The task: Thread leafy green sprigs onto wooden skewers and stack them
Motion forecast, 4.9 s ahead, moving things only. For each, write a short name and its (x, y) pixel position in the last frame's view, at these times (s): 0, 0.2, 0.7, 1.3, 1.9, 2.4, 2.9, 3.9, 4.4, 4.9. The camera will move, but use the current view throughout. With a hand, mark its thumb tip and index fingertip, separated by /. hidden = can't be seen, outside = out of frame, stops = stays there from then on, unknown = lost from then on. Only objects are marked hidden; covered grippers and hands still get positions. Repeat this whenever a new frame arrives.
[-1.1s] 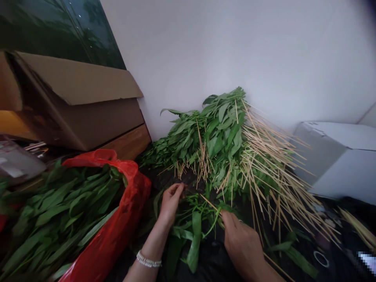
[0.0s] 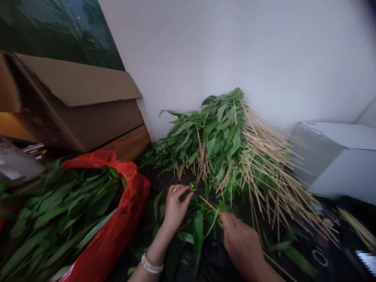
leafy green sprig: (185, 197) (185, 197) (186, 200) (186, 198) (188, 199) (189, 199) (192, 202) (194, 205) (203, 213) hidden
left hand: (193, 192)/(193, 189) (194, 193)/(194, 190) (194, 193)/(196, 194) (194, 193)/(195, 190) (197, 195)/(198, 192) (198, 196)/(200, 192) (200, 199)/(201, 195) (203, 201)/(203, 203) (212, 213)/(213, 214) (190, 193)/(193, 193)
right hand: (229, 220)/(220, 217) (230, 220)/(220, 217) (230, 220)/(220, 217) (228, 219)/(220, 216) (229, 220)/(219, 214) (229, 220)/(220, 214) (230, 222)/(219, 215) (230, 223)/(219, 216) (228, 222)/(217, 216) (224, 224)/(220, 229)

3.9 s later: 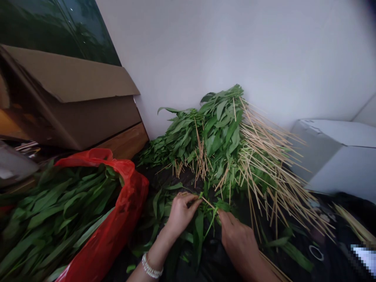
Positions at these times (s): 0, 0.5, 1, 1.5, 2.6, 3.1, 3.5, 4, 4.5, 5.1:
wooden skewer with greens: (219, 211) (217, 213) (219, 216) (209, 226) (217, 212) (217, 212) (217, 213) (217, 212) (216, 213) (211, 223)
leafy green sprig: (193, 203) (201, 211) hidden hidden hidden hidden hidden hidden hidden hidden
leafy green sprig: hidden hidden hidden (194, 203) (187, 199) (188, 198) (189, 199) (190, 201) (199, 210) hidden
left hand: (202, 199)/(202, 201) (211, 211)/(212, 211) (189, 191)/(192, 191) (197, 203)/(201, 199) (196, 194)/(197, 193) (197, 194)/(198, 193) (197, 196)/(199, 194) (198, 197)/(200, 196) (204, 205)/(206, 206) (196, 198)/(201, 194)
right hand: (228, 220)/(218, 213) (227, 220)/(216, 214) (223, 222)/(219, 227) (217, 230)/(213, 238) (225, 219)/(216, 214) (225, 219)/(217, 214) (226, 220)/(217, 214) (226, 220)/(217, 214) (226, 221)/(216, 216) (216, 228)/(211, 232)

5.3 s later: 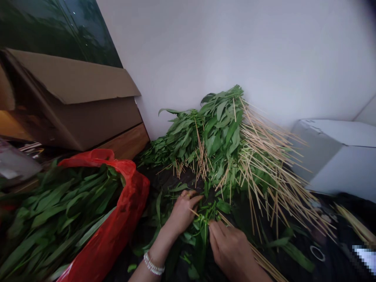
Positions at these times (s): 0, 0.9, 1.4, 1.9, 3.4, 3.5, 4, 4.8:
wooden skewer with greens: (210, 224) (217, 212) (217, 211) (217, 212) (216, 212) (216, 211) (202, 235) (217, 211)
leafy green sprig: (197, 202) (188, 197) (189, 197) (191, 199) (201, 210) (200, 210) hidden hidden
leafy green sprig: hidden hidden hidden hidden hidden hidden (192, 202) (185, 197)
left hand: (196, 204)/(205, 198) (195, 193)/(198, 189) (196, 193)/(199, 192) (198, 196)/(201, 193) (205, 205)/(207, 207) (205, 206)/(208, 208) (199, 200)/(201, 199) (195, 194)/(197, 191)
right hand: (216, 229)/(210, 234) (223, 219)/(216, 212) (223, 219)/(216, 212) (226, 221)/(216, 213) (226, 222)/(216, 214) (225, 220)/(216, 214) (209, 242)/(201, 236) (224, 219)/(216, 213)

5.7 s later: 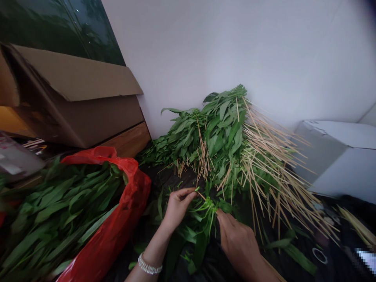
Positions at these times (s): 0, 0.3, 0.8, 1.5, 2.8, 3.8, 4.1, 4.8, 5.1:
wooden skewer with greens: (217, 211) (217, 212) (216, 212) (217, 212) (217, 213) (212, 218) (216, 213) stops
leafy green sprig: (187, 196) (188, 197) (188, 197) (189, 197) (197, 206) hidden hidden hidden hidden
leafy green sprig: hidden hidden hidden hidden hidden (170, 196) (174, 200) (177, 201) (181, 202)
left hand: (197, 193)/(198, 190) (197, 194)/(199, 191) (197, 193)/(199, 191) (198, 195)/(199, 192) (205, 202)/(208, 206) (185, 189)/(188, 186) (192, 191)/(194, 188) (196, 194)/(197, 190) (198, 196)/(199, 193)
right hand: (224, 220)/(216, 212) (225, 221)/(215, 212) (225, 221)/(216, 212) (225, 223)/(215, 214) (227, 223)/(216, 214) (221, 227)/(210, 223) (224, 221)/(214, 213) stops

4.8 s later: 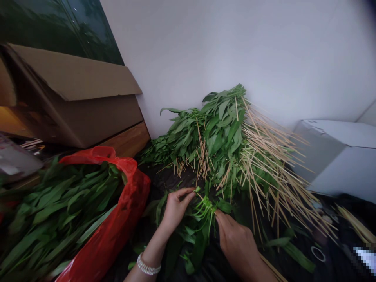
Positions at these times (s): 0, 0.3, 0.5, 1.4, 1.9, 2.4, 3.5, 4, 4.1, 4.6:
wooden skewer with greens: (215, 212) (215, 213) (216, 213) (215, 212) (208, 201) (236, 161) (214, 149) (233, 168) (237, 172) (264, 200)
leafy green sprig: (176, 201) (180, 202) (180, 202) (186, 206) hidden hidden hidden hidden hidden hidden
left hand: (195, 193)/(196, 190) (197, 196)/(199, 192) (198, 196)/(199, 190) (202, 201)/(204, 199) (189, 189)/(188, 183) (189, 192)/(178, 172) (187, 192)/(187, 185) (190, 196)/(198, 194) (195, 202)/(202, 201) (196, 205)/(201, 205)
right hand: (225, 221)/(214, 214) (225, 222)/(214, 215) (225, 221)/(214, 215) (223, 221)/(213, 214) (228, 218)/(220, 213) (249, 194)/(245, 186) (232, 172)/(228, 168) unknown

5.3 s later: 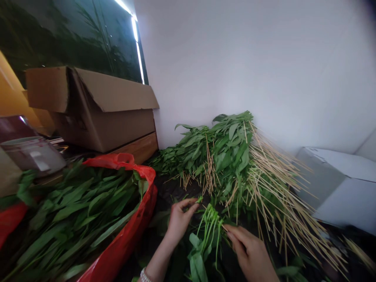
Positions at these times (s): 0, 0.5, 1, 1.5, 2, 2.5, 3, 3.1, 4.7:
wooden skewer with greens: (221, 224) (219, 223) (221, 224) (219, 224) (218, 224) (218, 226) (219, 226) (216, 223) (204, 137)
leafy green sprig: (190, 207) (190, 208) (191, 208) (191, 208) (193, 209) (194, 211) (196, 213) hidden hidden
left hand: (199, 204)/(199, 201) (199, 205)/(200, 203) (200, 206)/(200, 203) (200, 205)/(200, 203) (200, 205)/(202, 204) (200, 205)/(201, 210) (204, 210)/(203, 209) (202, 208)/(199, 205) (199, 206)/(200, 201)
right hand: (229, 234)/(220, 229) (228, 232)/(219, 227) (228, 234)/(219, 227) (228, 235)/(218, 227) (227, 233)/(218, 226) (226, 236)/(217, 228) (227, 237)/(218, 230) (228, 238)/(220, 232) (200, 152)/(203, 147)

